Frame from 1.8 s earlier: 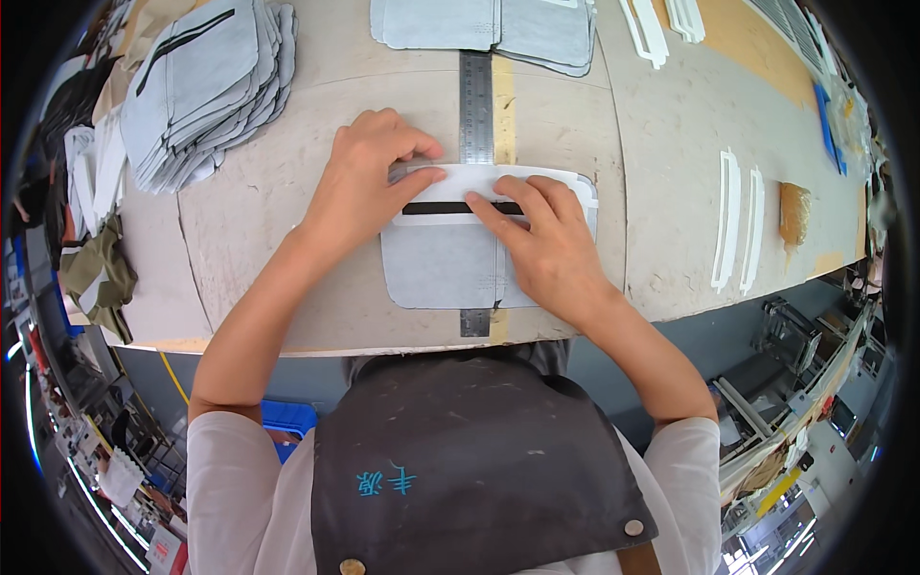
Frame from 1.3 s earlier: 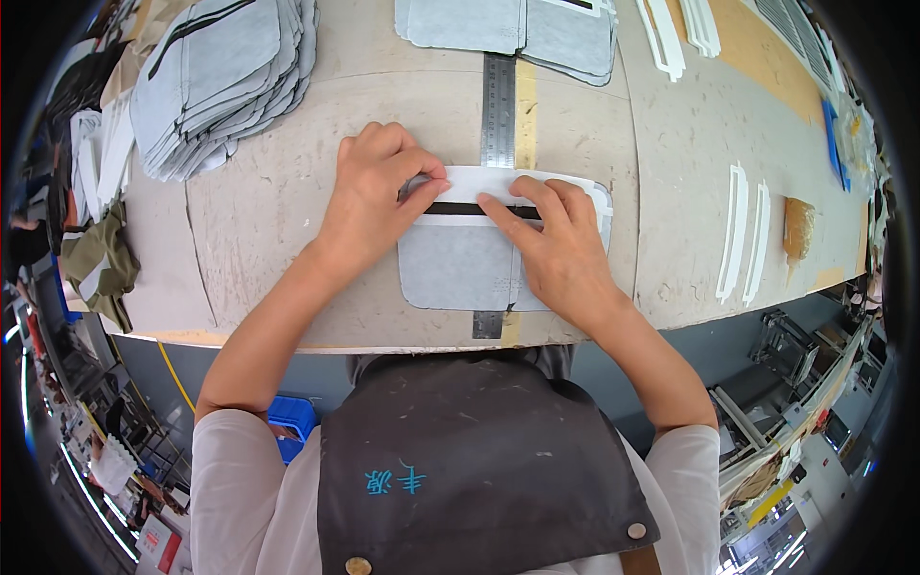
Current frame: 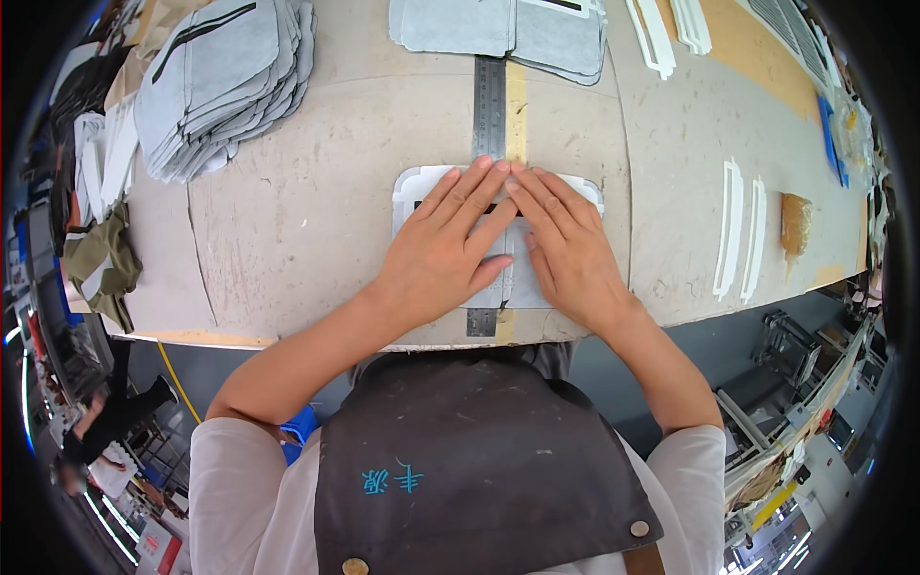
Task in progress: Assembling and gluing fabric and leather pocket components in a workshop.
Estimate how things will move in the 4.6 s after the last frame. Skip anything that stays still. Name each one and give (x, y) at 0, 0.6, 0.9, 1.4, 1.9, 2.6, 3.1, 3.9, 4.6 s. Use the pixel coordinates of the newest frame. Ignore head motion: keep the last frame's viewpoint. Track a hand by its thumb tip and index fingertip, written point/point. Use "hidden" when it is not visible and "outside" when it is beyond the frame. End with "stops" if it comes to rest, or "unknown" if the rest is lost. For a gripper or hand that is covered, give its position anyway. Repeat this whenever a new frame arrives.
left hand: (499, 261)/(511, 190) (400, 269)/(410, 198) (393, 271)/(410, 214) (391, 269)/(413, 225) (388, 271)/(412, 228) (361, 263)/(389, 228) (396, 253)/(416, 202) (435, 213)/(443, 154) (384, 179)/(385, 186)
right hand: (538, 241)/(516, 182) (564, 255)/(562, 193) (582, 264)/(582, 207) (601, 267)/(590, 223) (614, 269)/(595, 234) (604, 270)/(591, 235) (598, 263)/(592, 216) (568, 230)/(573, 181) (594, 213)/(588, 206)

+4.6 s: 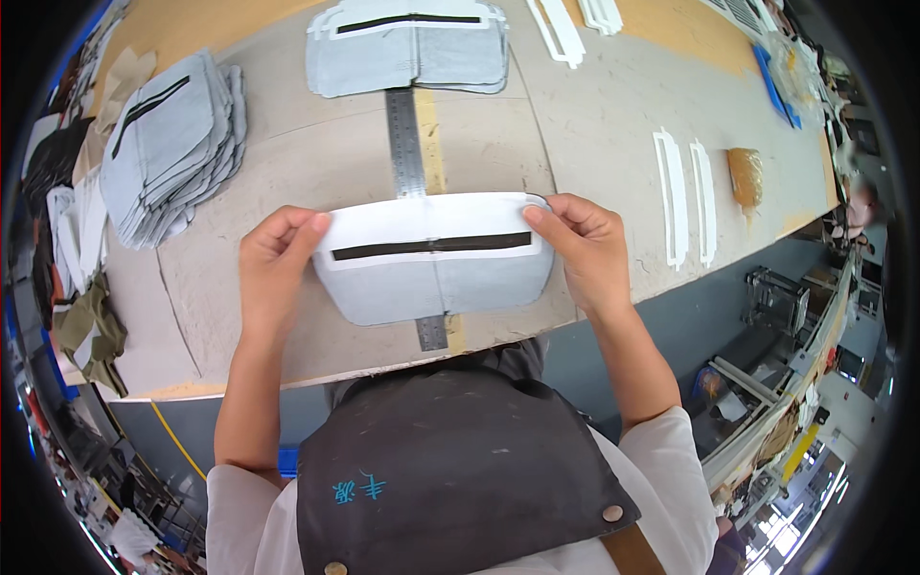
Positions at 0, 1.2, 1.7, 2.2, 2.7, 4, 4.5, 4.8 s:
gray pocket panel with white strip: (436, 260) (425, 240) (417, 33) (388, 56) stops
gray slotted pocket panel: (158, 135) (158, 135) (151, 146) (378, 180) (450, 242) (436, 250) stops
left hand: (323, 220)/(327, 227) (339, 219)/(334, 210) (213, 129)/(204, 119) (381, 192)/(375, 144) (378, 236)/(373, 256) (350, 233)/(326, 250) (350, 224)/(327, 238) (352, 222)/(329, 237)
right hand: (523, 214)/(519, 208) (512, 201)/(508, 191) outside (449, 143)/(424, 149) (530, 187)/(533, 210) (455, 273)/(445, 211) (457, 269)/(444, 212) (459, 265)/(444, 210)

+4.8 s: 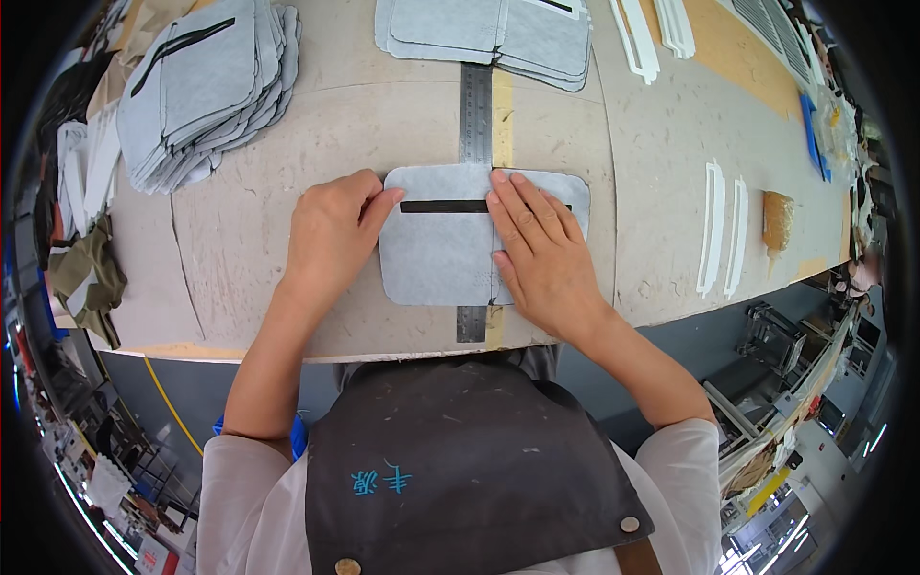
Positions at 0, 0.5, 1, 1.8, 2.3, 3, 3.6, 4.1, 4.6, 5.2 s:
gray slotted pocket panel: (482, 236) (492, 236) (479, 242) (484, 248) (484, 247) (501, 279) (496, 280) (498, 260) (481, 262) (482, 262)
left hand: (395, 192)/(367, 204) (411, 191)/(386, 200) (392, 198)/(366, 207) (401, 237)/(369, 250) (399, 218)/(372, 227) (377, 296)/(394, 301) (380, 294)/(397, 296) (404, 238)/(394, 185) (384, 236)/(386, 181) (389, 230)/(386, 183)
right hand: (498, 255)/(494, 197) (511, 245)/(514, 186) (493, 257)/(491, 198) (497, 266)/(499, 203) (529, 234)/(529, 183) (554, 268)/(563, 276) (560, 264)/(563, 257) (540, 253)/(545, 189) (486, 287)/(490, 220) (501, 278)/(498, 220)

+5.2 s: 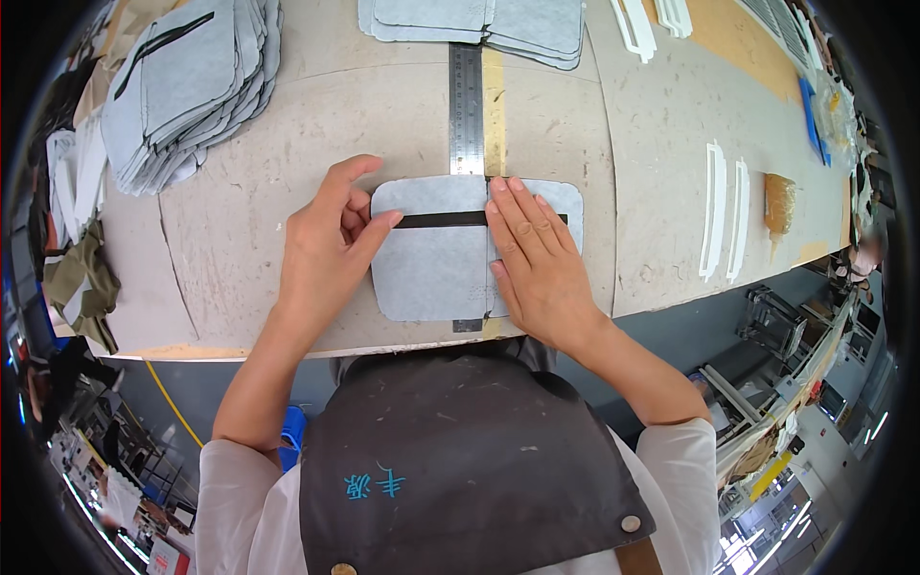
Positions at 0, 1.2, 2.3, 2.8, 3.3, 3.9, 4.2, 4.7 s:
left hand: (381, 218)/(375, 170) (408, 227)/(406, 176) (479, 295)/(467, 198) (465, 300)/(465, 195) (472, 308)/(489, 237) (484, 273)/(480, 197) (472, 264)/(461, 190) (432, 253)/(415, 181)
right hand: (497, 265)/(492, 204) (486, 265)/(483, 205) (490, 281)/(483, 198) (494, 277)/(490, 199) (491, 262)/(494, 192) (489, 261)/(497, 191) (485, 261)/(491, 192) (501, 266)/(532, 196)

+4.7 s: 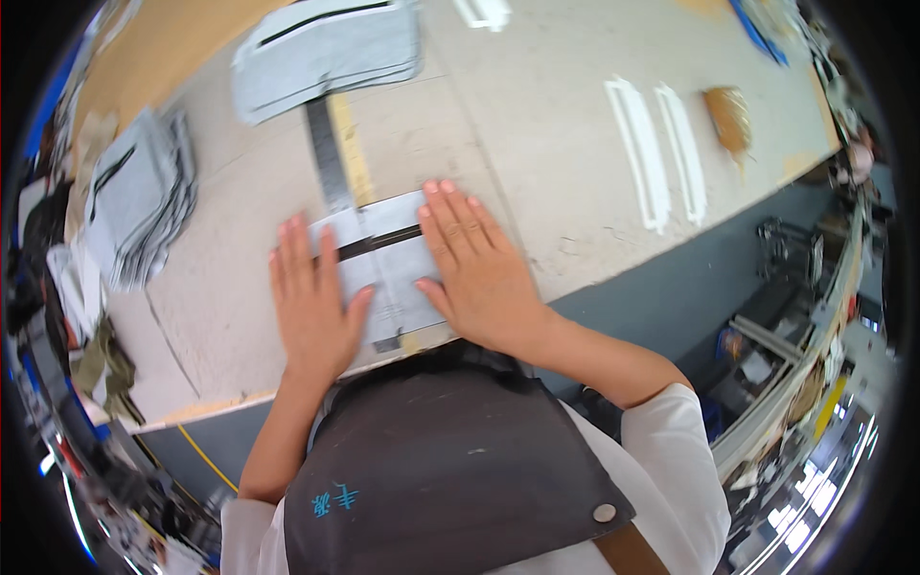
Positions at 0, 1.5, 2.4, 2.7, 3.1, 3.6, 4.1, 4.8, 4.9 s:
white slotted reinforcement strip: (637, 154) (525, 181) (386, 231) (390, 229) (391, 228) (394, 225) (394, 225) (393, 226) (387, 229)
left hand: (366, 288)/(327, 230) (446, 184)/(441, 173) (295, 258)/(294, 263) (301, 255)/(293, 260) stops
right hand: (425, 283)/(430, 209) (600, 176)/(611, 134) (468, 208)/(471, 203) (471, 203)/(477, 202) (475, 200)/(479, 203) (477, 195)/(482, 200) stops

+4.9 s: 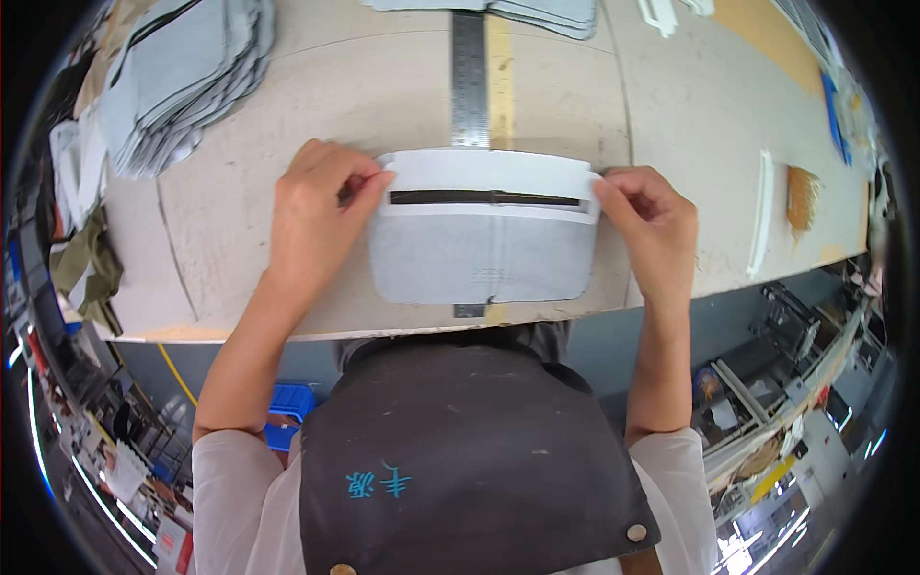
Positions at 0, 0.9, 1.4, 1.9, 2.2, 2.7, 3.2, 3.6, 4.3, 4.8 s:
left hand: (382, 176)/(372, 174) (375, 177)/(361, 180) (372, 176)/(361, 179) (372, 176)/(360, 179) (371, 176)/(361, 179) (373, 178)/(361, 181) (374, 176)/(361, 175) (368, 224)/(377, 206) (358, 246)/(380, 214) (359, 238)/(377, 210)
right hand: (597, 184)/(601, 186) (586, 183)/(595, 190) (584, 182)/(594, 189) (581, 183)/(593, 189) (581, 184)/(592, 191) (598, 221)/(595, 196) (593, 249)/(585, 209) (600, 245)/(593, 206) stops

